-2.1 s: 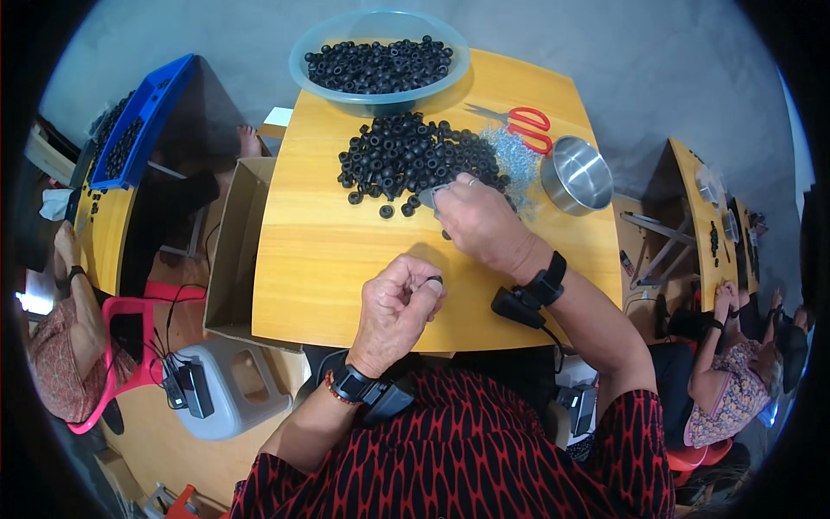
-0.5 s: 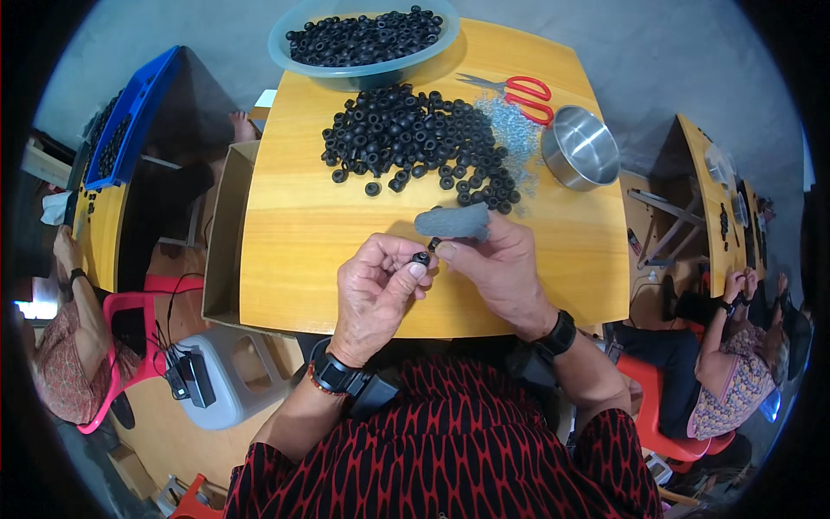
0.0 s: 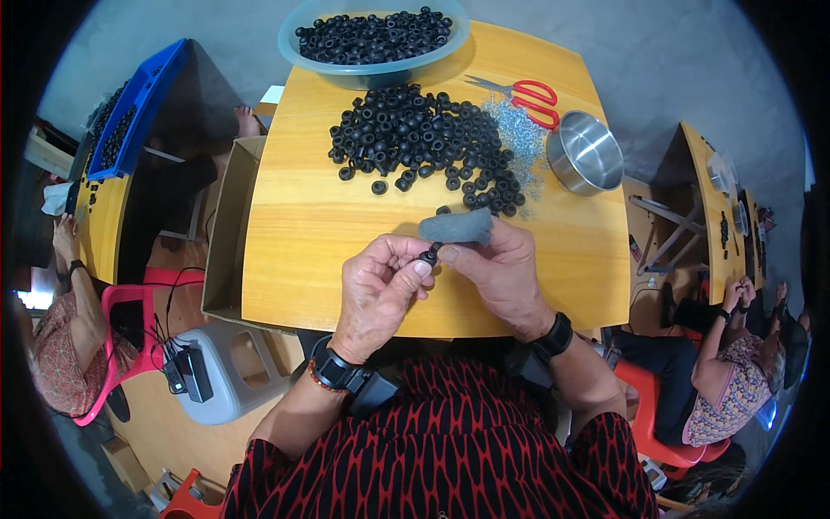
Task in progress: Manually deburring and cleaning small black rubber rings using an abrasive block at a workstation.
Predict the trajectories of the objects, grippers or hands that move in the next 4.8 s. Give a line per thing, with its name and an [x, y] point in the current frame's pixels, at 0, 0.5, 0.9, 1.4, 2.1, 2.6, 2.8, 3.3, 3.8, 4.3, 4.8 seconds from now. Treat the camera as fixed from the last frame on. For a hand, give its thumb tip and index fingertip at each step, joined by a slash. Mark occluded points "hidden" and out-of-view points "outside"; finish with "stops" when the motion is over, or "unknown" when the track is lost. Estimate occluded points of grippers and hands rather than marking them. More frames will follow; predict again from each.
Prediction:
black rubber ring: [427, 259] [426, 257] [423, 259] [436, 271] [448, 279] [453, 282] [456, 276] [450, 271] stops
left hand: [424, 262]/[427, 249] [420, 260]/[422, 246] [418, 258]/[419, 247] [427, 268]/[428, 260] [436, 279]/[438, 269] [442, 276]/[449, 268] [444, 275]/[450, 265] [442, 274]/[447, 266] [438, 276]/[446, 271] [436, 267]/[438, 266] [432, 265]/[436, 271]
right hand: [443, 251]/[436, 222] [442, 250]/[435, 227] [439, 252]/[430, 232] [454, 265]/[440, 254] [463, 296]/[465, 267] [449, 298]/[464, 274] [455, 295]/[475, 276] [449, 291]/[464, 262] [449, 295]/[468, 278] [462, 288]/[458, 270] [465, 276]/[458, 254]

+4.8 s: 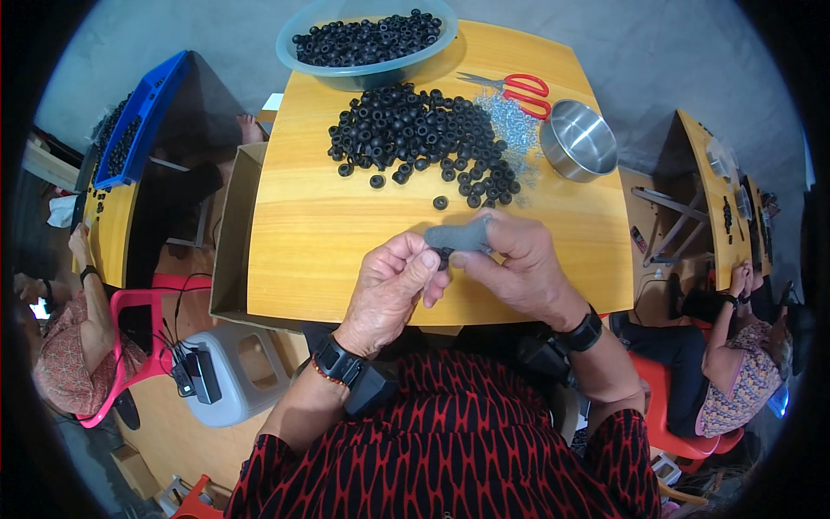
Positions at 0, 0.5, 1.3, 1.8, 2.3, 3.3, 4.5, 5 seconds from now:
left hand: [429, 252]/[433, 258] [423, 252]/[430, 252] [432, 258]/[438, 250] [438, 264]/[443, 257] [432, 256]/[437, 254] [433, 257]/[438, 256] [433, 251]/[438, 251] [209, 217]/[183, 213]
right hand: [462, 262]/[453, 240] [462, 257]/[469, 250] [457, 270]/[458, 257] [445, 285]/[462, 267] [447, 283]/[463, 273] [446, 277]/[452, 244] [448, 284]/[457, 250] [532, 255]/[534, 228]

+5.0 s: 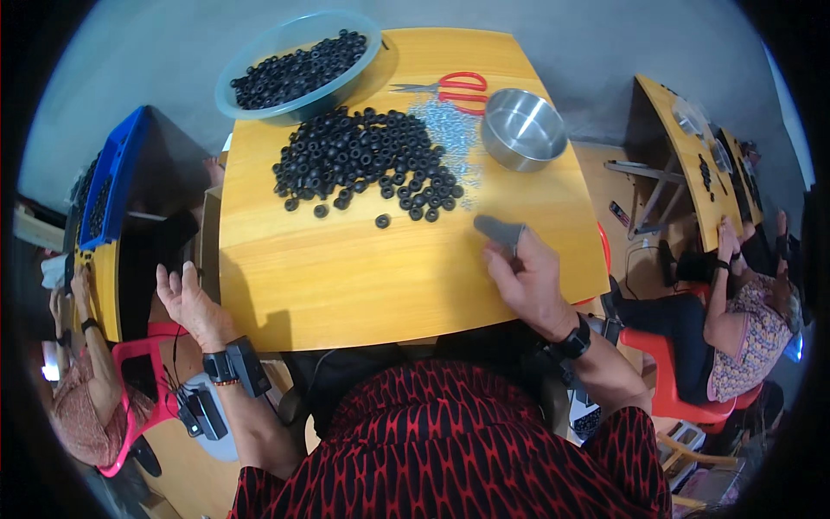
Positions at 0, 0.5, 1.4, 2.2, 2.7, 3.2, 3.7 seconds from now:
black rubber ring: [383, 221] [383, 221] [380, 252] [376, 262] [372, 261] [376, 264] [382, 269]
left hand: [184, 265]/[162, 263] [344, 243]/[343, 233] [368, 254]/[381, 237] [364, 259]/[373, 252] [359, 258]/[369, 251] [371, 267]/[377, 256] [373, 272]/[379, 261]
right hand: [488, 258]/[486, 230] [491, 212]/[501, 204] [459, 233]/[457, 210] [398, 268]/[401, 257] [387, 260]/[374, 235] [391, 260]/[382, 235] [393, 261]/[383, 233]

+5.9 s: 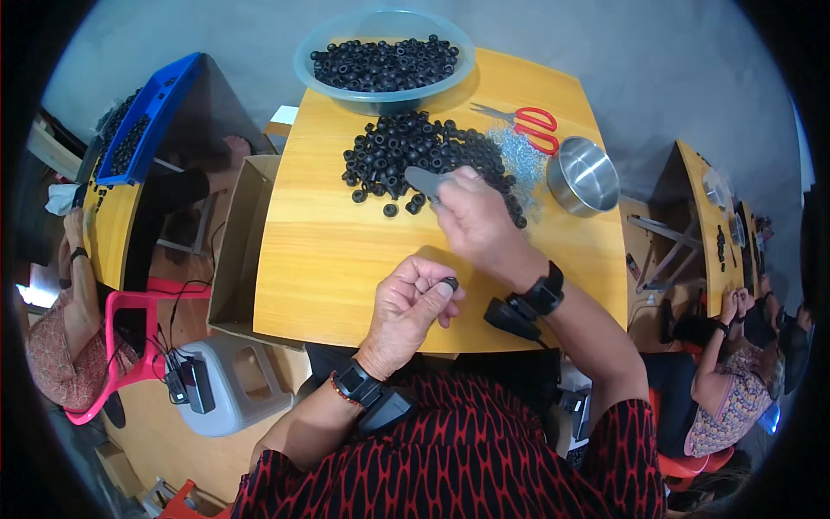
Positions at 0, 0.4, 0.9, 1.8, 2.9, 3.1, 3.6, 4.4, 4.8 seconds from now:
black rubber ring: [450, 283] [447, 283] [444, 280] [440, 275] [445, 279] [446, 280] [447, 285] [454, 308] [459, 297]
small black plug insert: hidden hidden [441, 229] [450, 259] [451, 271] [449, 275] hidden hidden hidden
right hand: [444, 208]/[444, 204] [457, 236]/[449, 229] [452, 236]/[448, 226] [459, 266]/[447, 242] [465, 268]/[448, 250] [466, 271]/[448, 260] [464, 279]/[456, 275] [480, 308]/[474, 305] [477, 305]/[474, 283]

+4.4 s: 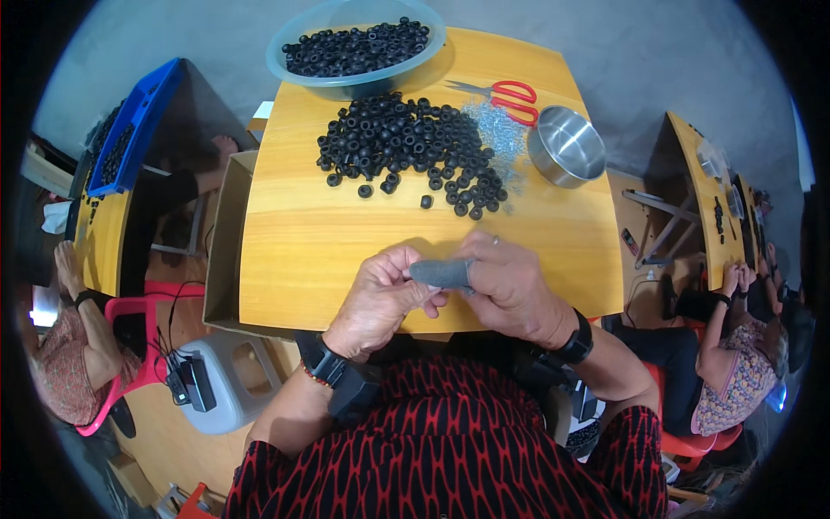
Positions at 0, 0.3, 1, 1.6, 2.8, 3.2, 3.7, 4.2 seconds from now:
black rubber ring: [434, 287] [439, 275] [443, 274] [438, 269] hidden [444, 267] stops
right hand: [462, 286]/[454, 283] [459, 283]/[452, 259] [440, 290]/[453, 263] [441, 289]/[461, 270] [446, 295]/[461, 278] [439, 287]/[461, 269] [444, 285]/[462, 264] [447, 287]/[466, 271]

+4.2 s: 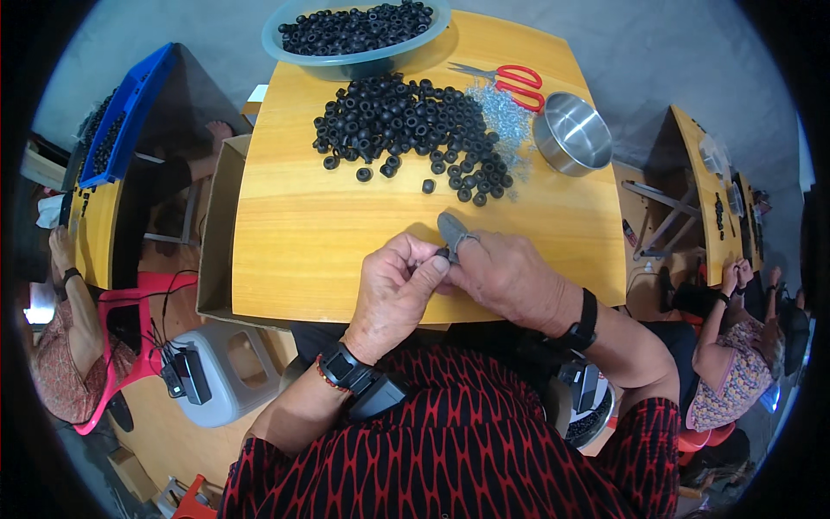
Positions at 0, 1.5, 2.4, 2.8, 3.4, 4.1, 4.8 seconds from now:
left hand: [440, 259]/[441, 258] [437, 254]/[439, 259] [430, 251]/[432, 254] [427, 248]/[439, 246] [427, 246]/[438, 246] [430, 252]/[436, 248] [431, 256]/[435, 252]
right hand: [450, 275]/[469, 259] [454, 250]/[441, 230] [455, 244]/[447, 235] [453, 237]/[435, 227] [458, 240]/[441, 229] [453, 243]/[436, 228] [453, 249]/[446, 242]

